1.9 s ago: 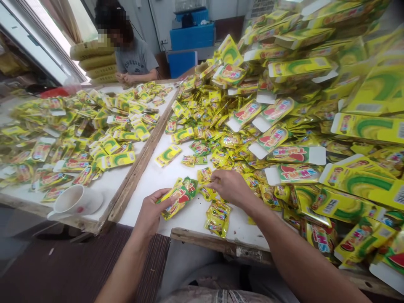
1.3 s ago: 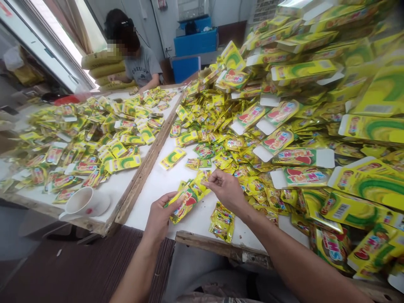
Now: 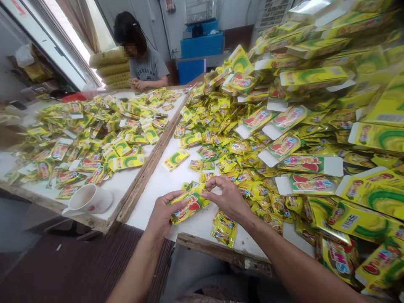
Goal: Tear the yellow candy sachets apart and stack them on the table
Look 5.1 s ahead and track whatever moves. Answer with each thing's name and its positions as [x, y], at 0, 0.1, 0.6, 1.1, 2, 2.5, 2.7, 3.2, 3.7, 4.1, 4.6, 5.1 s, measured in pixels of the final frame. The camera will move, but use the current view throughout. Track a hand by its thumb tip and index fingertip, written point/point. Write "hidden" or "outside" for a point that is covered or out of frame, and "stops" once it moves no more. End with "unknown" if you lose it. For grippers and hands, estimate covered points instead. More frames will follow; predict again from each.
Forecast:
yellow watermelon candy box: [187, 207] [189, 209] [192, 204] [164, 192] [122, 173] stops
yellow watermelon candy box: [191, 140] [191, 140] [191, 140] [191, 140] [191, 140] [197, 135] [193, 138] [202, 161] [198, 195] stops
green and yellow candy sachets: hidden hidden hidden [191, 192] [205, 187] [221, 175] [222, 176] [212, 181] [217, 183] [223, 181] [216, 183] hidden
right hand: [203, 192]/[206, 190] [203, 193]/[206, 192] [195, 202]/[196, 201] [201, 183]/[198, 176] [206, 184]/[208, 179] [222, 174]/[219, 173] [221, 174]/[217, 175] [211, 179]/[207, 173] [215, 181]/[213, 178] [219, 180]/[218, 178] [212, 183]/[209, 176] [205, 187]/[204, 188]

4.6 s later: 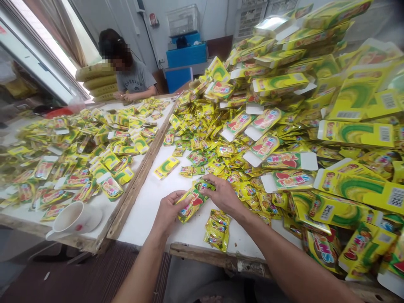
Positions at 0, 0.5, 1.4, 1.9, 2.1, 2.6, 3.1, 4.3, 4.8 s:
yellow watermelon candy box: [167, 167] [167, 167] [167, 167] [167, 167] [167, 167] [167, 167] [167, 167] [170, 161] [181, 187]
green and yellow candy sachets: hidden hidden hidden hidden hidden [209, 184] [202, 188] [205, 180] [207, 180]
left hand: [192, 200]/[189, 194] [189, 195]/[188, 191] [177, 170]/[179, 158] [197, 179]/[202, 168] [196, 176]/[201, 171] [194, 190]/[188, 184] [190, 191]/[186, 191] [180, 165]/[170, 154] [176, 184]/[173, 178]
right hand: [202, 188]/[198, 181] [194, 193]/[193, 194] [208, 187]/[198, 177] [207, 200]/[202, 199] [210, 189]/[203, 186] [210, 179]/[208, 179] [200, 187]/[203, 180] [202, 178]/[205, 173] [205, 178]/[207, 172]

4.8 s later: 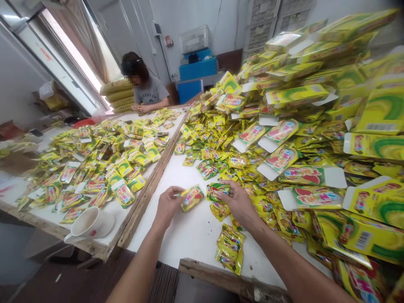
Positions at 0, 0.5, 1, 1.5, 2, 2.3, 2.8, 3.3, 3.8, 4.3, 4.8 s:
yellow watermelon candy box: [191, 198] [200, 217] [199, 223] [199, 227] [197, 221] [197, 221] [199, 221] hidden hidden hidden hidden
green and yellow candy sachets: [218, 192] [215, 200] [216, 204] [212, 204] [207, 202] hidden hidden hidden hidden hidden hidden
green and yellow candy sachets: [207, 169] [207, 169] [207, 169] [207, 169] [207, 169] [207, 169] [207, 169] [207, 169] [207, 169] [212, 183] [219, 188]
left hand: [186, 195]/[183, 188] [200, 209]/[199, 201] [205, 217]/[205, 208] [207, 218]/[208, 213] [203, 214]/[206, 203] [203, 212]/[204, 202] [206, 210]/[207, 203] [134, 152]/[114, 152] [173, 153]/[163, 150] [217, 183]/[210, 176] [216, 191]/[208, 187]
right hand: [216, 190]/[218, 184] [212, 198]/[209, 194] [215, 202]/[211, 197] [211, 200]/[211, 195] [208, 204]/[207, 198] [207, 204]/[207, 204] [204, 212]/[204, 207] [217, 190]/[218, 187] [225, 183]/[223, 182] [224, 186]/[223, 182] [223, 187]/[225, 188]

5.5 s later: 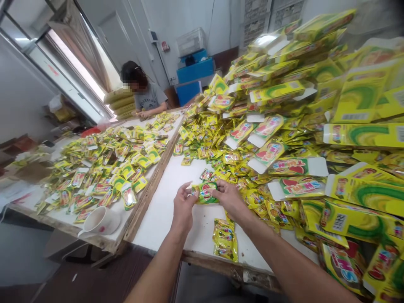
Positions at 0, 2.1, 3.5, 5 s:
yellow watermelon candy box: hidden [189, 184] [196, 198] hidden
green and yellow candy sachets: [206, 193] [214, 181] [215, 186] hidden
left hand: [200, 192]/[193, 185] [189, 184]/[185, 182] [196, 193]/[194, 191] unknown
right hand: [208, 188]/[211, 188] [214, 177]/[215, 177] [214, 186]/[212, 190] [220, 177]/[217, 169]

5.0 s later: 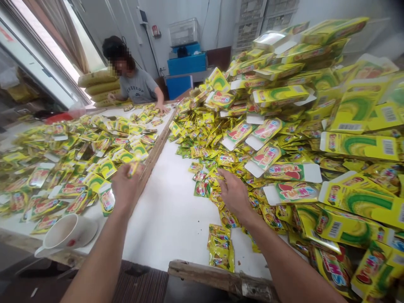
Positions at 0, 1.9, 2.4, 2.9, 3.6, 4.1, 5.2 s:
yellow watermelon candy box: [264, 158] [263, 157] [192, 190] [196, 197] [199, 209] [200, 208] hidden
green and yellow candy sachets: [203, 189] hidden [209, 192] [218, 183] [215, 189] [209, 190] hidden

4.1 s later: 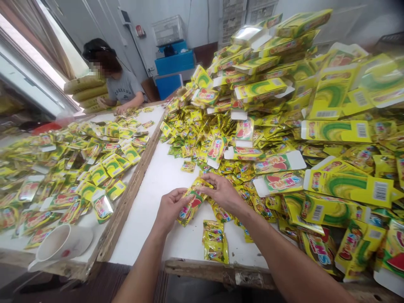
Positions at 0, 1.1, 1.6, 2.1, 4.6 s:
yellow watermelon candy box: [216, 151] [216, 151] [216, 151] [216, 151] [190, 194]
green and yellow candy sachets: hidden [203, 192] [209, 180] [200, 191] [211, 181]
right hand: [198, 188]/[198, 187] [206, 196]/[200, 192] [209, 177]/[208, 176] [200, 186]/[199, 183] [204, 181]/[207, 180]

